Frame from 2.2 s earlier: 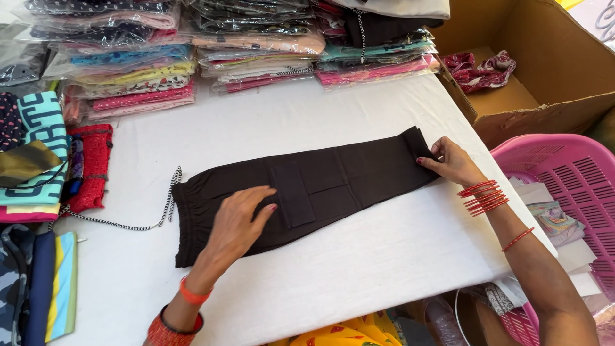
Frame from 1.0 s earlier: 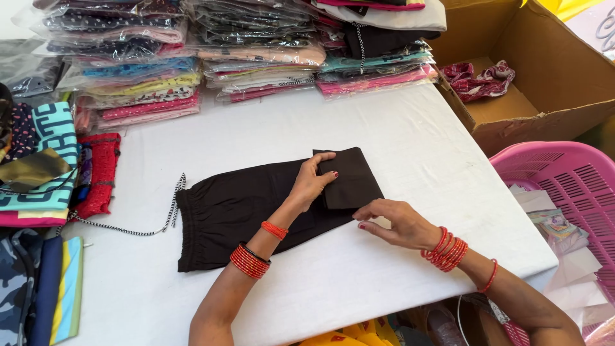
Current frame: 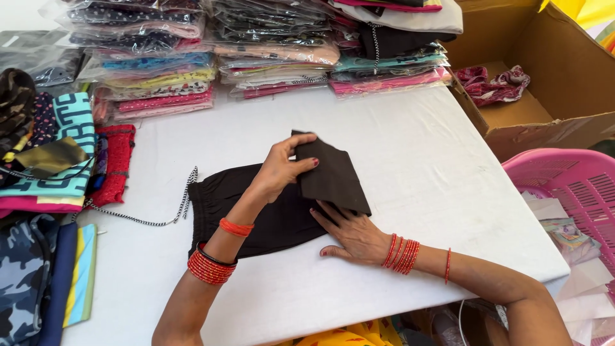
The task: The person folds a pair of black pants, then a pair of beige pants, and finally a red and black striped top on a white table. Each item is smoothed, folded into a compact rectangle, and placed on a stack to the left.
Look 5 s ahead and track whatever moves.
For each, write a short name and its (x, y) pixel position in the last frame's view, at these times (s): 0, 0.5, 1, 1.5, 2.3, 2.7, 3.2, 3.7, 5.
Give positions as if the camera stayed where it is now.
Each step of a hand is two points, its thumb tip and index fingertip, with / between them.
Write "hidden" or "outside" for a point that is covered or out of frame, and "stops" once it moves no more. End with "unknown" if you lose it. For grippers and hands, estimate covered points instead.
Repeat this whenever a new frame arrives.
black cargo pants: (286, 207) (285, 207) (284, 209) (283, 206) (280, 203) (286, 206) (288, 201) (333, 191) (308, 203)
left hand: (316, 160)/(316, 137) (296, 190)/(293, 167) (294, 199)/(291, 167) (301, 200)/(297, 170) (316, 212)/(296, 184) (286, 177)/(278, 160) (329, 199)/(308, 178) (405, 225)/(363, 176) (300, 211)/(291, 182)
right hand: (322, 254)/(315, 211) (331, 256)/(324, 219) (346, 172)/(352, 156) (348, 166)/(351, 151) (345, 198)/(345, 165) (355, 176)/(369, 179) (362, 174)/(372, 173) (387, 148)/(393, 146) (327, 216)/(322, 179)

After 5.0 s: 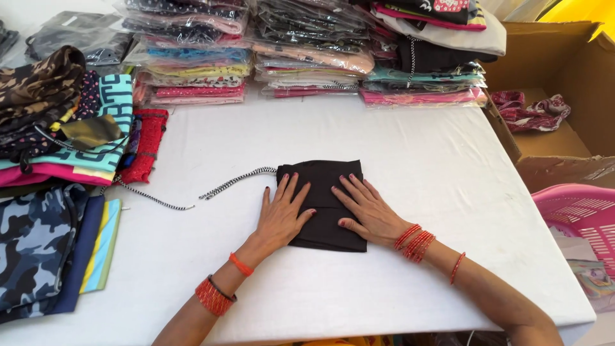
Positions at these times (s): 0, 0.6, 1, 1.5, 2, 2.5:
left hand: (313, 211)/(308, 182) (302, 206)/(293, 186) (303, 206)/(293, 186) (299, 198)/(285, 177) (300, 201)/(276, 184) (294, 191)/(282, 160)
right hand: (339, 220)/(338, 183) (357, 181)/(366, 175) (366, 173)/(371, 173) (373, 163)/(366, 156) (342, 227)/(338, 190) (375, 180)/(371, 170)

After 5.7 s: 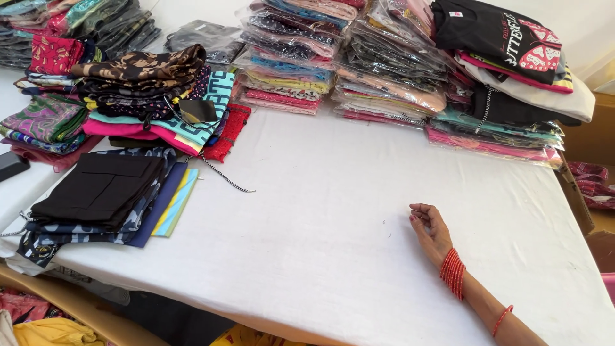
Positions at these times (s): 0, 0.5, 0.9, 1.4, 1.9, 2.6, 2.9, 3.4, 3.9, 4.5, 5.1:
beige cargo pants: hidden hidden hidden (370, 186) (368, 197) (369, 187) (368, 196) (378, 156) (370, 207) (369, 221) (369, 221)
right hand: (413, 219)/(412, 208) (412, 219)/(411, 210) (409, 221)/(410, 209) (460, 208)/(449, 195) (474, 198)/(490, 184) (496, 205)/(501, 189) (503, 211)/(506, 192) (569, 186)/(569, 180) (548, 257)/(542, 239) (469, 248)/(459, 228) (468, 227)/(477, 203)

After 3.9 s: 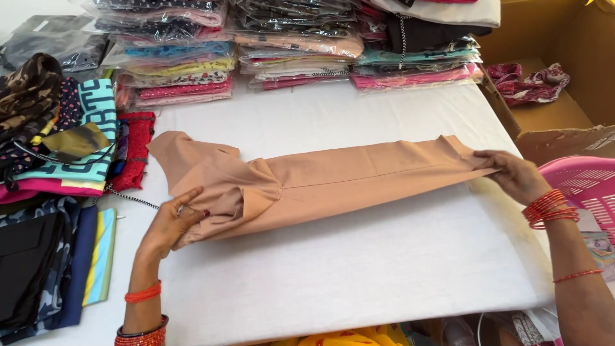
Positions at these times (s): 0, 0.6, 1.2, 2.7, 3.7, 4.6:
beige cargo pants: (317, 185) (321, 201) (321, 201) (310, 205) (313, 206) (329, 206)
left hand: (206, 215)/(201, 191) (219, 218)/(214, 197) (304, 189)/(295, 165) (179, 167)/(147, 161) (195, 176)/(184, 173) (225, 188)/(219, 174)
right hand: (484, 176)/(476, 161) (419, 196)/(406, 180) (412, 172)/(415, 145) (455, 149)/(460, 140) (438, 156)/(436, 148) (418, 213)/(406, 169)

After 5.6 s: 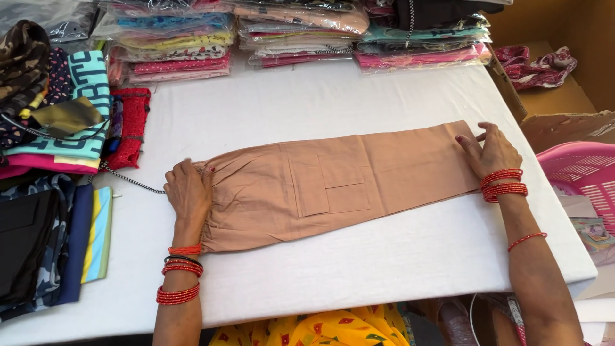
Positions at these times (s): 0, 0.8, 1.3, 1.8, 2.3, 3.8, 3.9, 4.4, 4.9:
left hand: (212, 170)/(191, 162) (196, 156)/(178, 141) (210, 195)/(183, 180) (210, 225)/(192, 203) (315, 189)/(312, 164) (250, 223)/(243, 189) (240, 224)/(232, 193) (313, 189)/(312, 159) (229, 154)/(217, 147)
right hand: (458, 138)/(481, 130) (459, 125)/(477, 124) (459, 156)/(481, 132) (472, 168)/(470, 151) (330, 202)/(324, 170) (459, 161)/(470, 136) (453, 159)/(464, 132) (358, 149)/(357, 125) (428, 123)/(433, 110)

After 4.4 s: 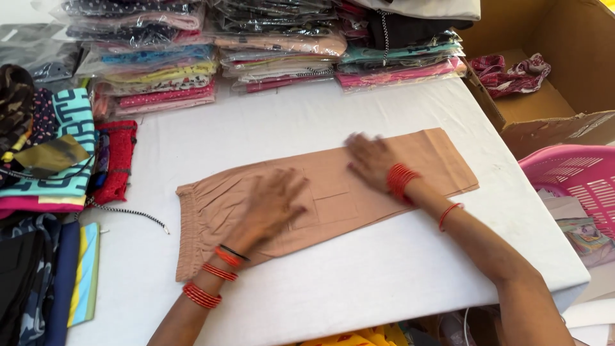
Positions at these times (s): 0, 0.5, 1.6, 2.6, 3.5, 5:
beige cargo pants: (325, 197) (326, 196) (329, 175) (331, 184) (331, 184) (333, 217)
left hand: (309, 210)/(306, 180) (223, 179)/(210, 173) (187, 221)/(196, 217) (275, 189)/(270, 160) (220, 265)/(213, 233) (123, 226)/(123, 201)
right hand: (352, 166)/(349, 141) (419, 135)/(423, 122) (476, 161)/(473, 155) (380, 165)/(378, 138) (469, 194)/(481, 163) (545, 138)/(541, 141)

